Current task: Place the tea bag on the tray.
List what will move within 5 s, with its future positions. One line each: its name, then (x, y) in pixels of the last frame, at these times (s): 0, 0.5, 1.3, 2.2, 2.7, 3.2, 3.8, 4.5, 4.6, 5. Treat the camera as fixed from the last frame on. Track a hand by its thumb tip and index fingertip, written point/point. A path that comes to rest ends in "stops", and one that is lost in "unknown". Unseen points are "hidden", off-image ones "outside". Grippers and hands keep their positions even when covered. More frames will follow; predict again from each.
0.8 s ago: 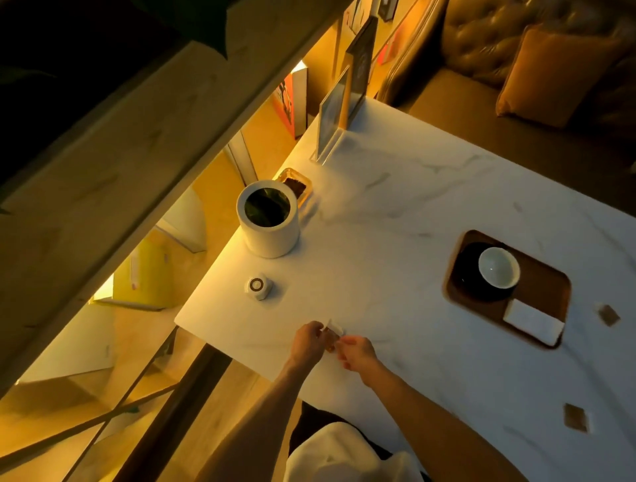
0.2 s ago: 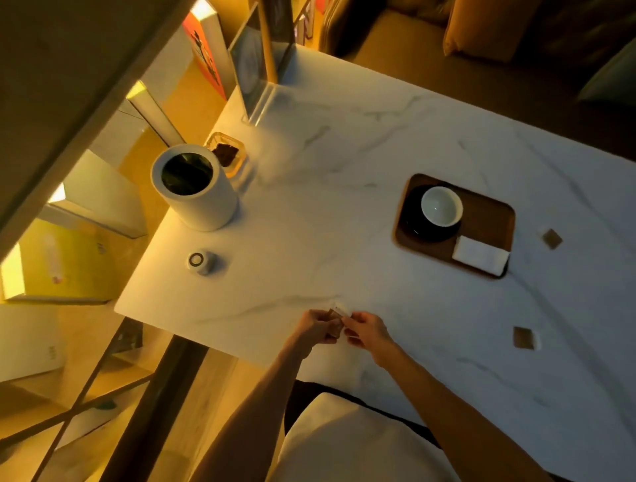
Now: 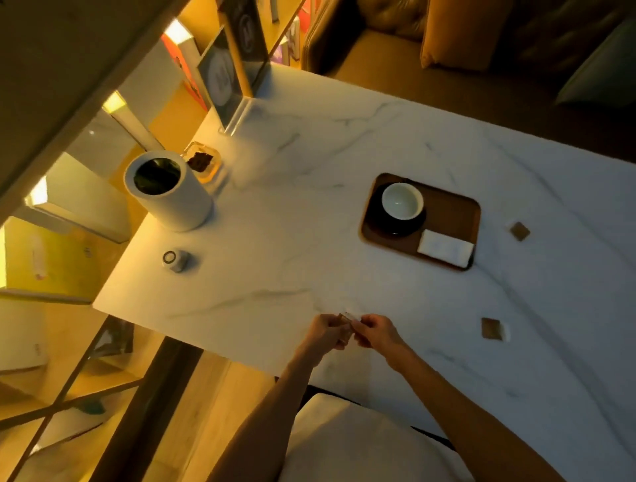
brown and white tea bag: (347, 321) (475, 351) (474, 333) (501, 335) (535, 345) (539, 336) (539, 329) (501, 262) (498, 255) (473, 244)
brown and white tea bag: (494, 329) (494, 329) (494, 329) (538, 339) (528, 325) hidden hidden hidden hidden hidden
left hand: (347, 329)/(351, 333) (472, 349)/(483, 352) (474, 335)/(481, 337) (509, 330)/(507, 333) (544, 335)/(547, 340) (554, 343)/(554, 337) (550, 346)/(553, 329) (511, 264)/(508, 260) (507, 254)/(505, 251) (479, 245)/(478, 243)
right hand: (354, 323)/(353, 328) (505, 339)/(497, 339) (528, 338)/(528, 338) (572, 332)/(563, 334) (544, 318)/(534, 306) (545, 325)/(542, 320) (549, 313)/(535, 310) (545, 257)/(539, 264) (547, 243)/(540, 247) (523, 228)/(526, 230)

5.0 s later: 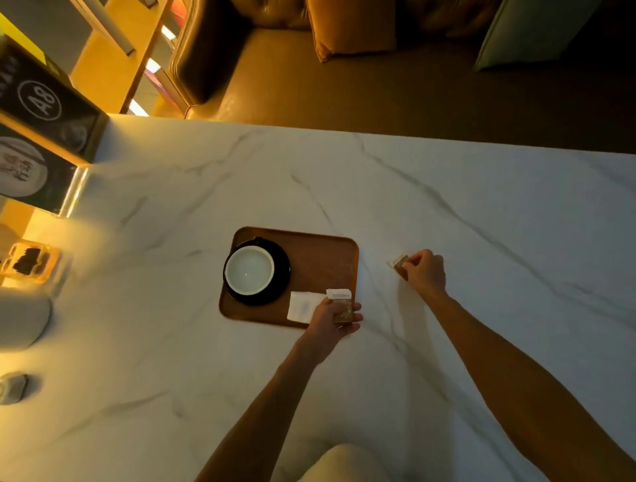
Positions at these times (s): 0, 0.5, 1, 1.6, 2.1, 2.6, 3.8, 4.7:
brown and white tea bag: (341, 305) (339, 337) (326, 410) (332, 430) (335, 436) (335, 438) (337, 398) (328, 268)
brown and white tea bag: (401, 265) (368, 314) hidden hidden hidden hidden hidden hidden
left hand: (345, 307)/(349, 300) (337, 324)/(350, 326) (331, 411)/(348, 395) (330, 433)/(335, 411) (323, 440)/(336, 436) (320, 441)/(333, 423) (313, 401)/(321, 387) (311, 271)/(321, 270)
right hand: (409, 264)/(414, 264) (379, 316)/(384, 314) (343, 413)/(346, 409) (350, 433)/(346, 419) (356, 427)/(350, 396) (350, 435)/(342, 424) (363, 402)/(360, 381) (348, 274)/(345, 262)

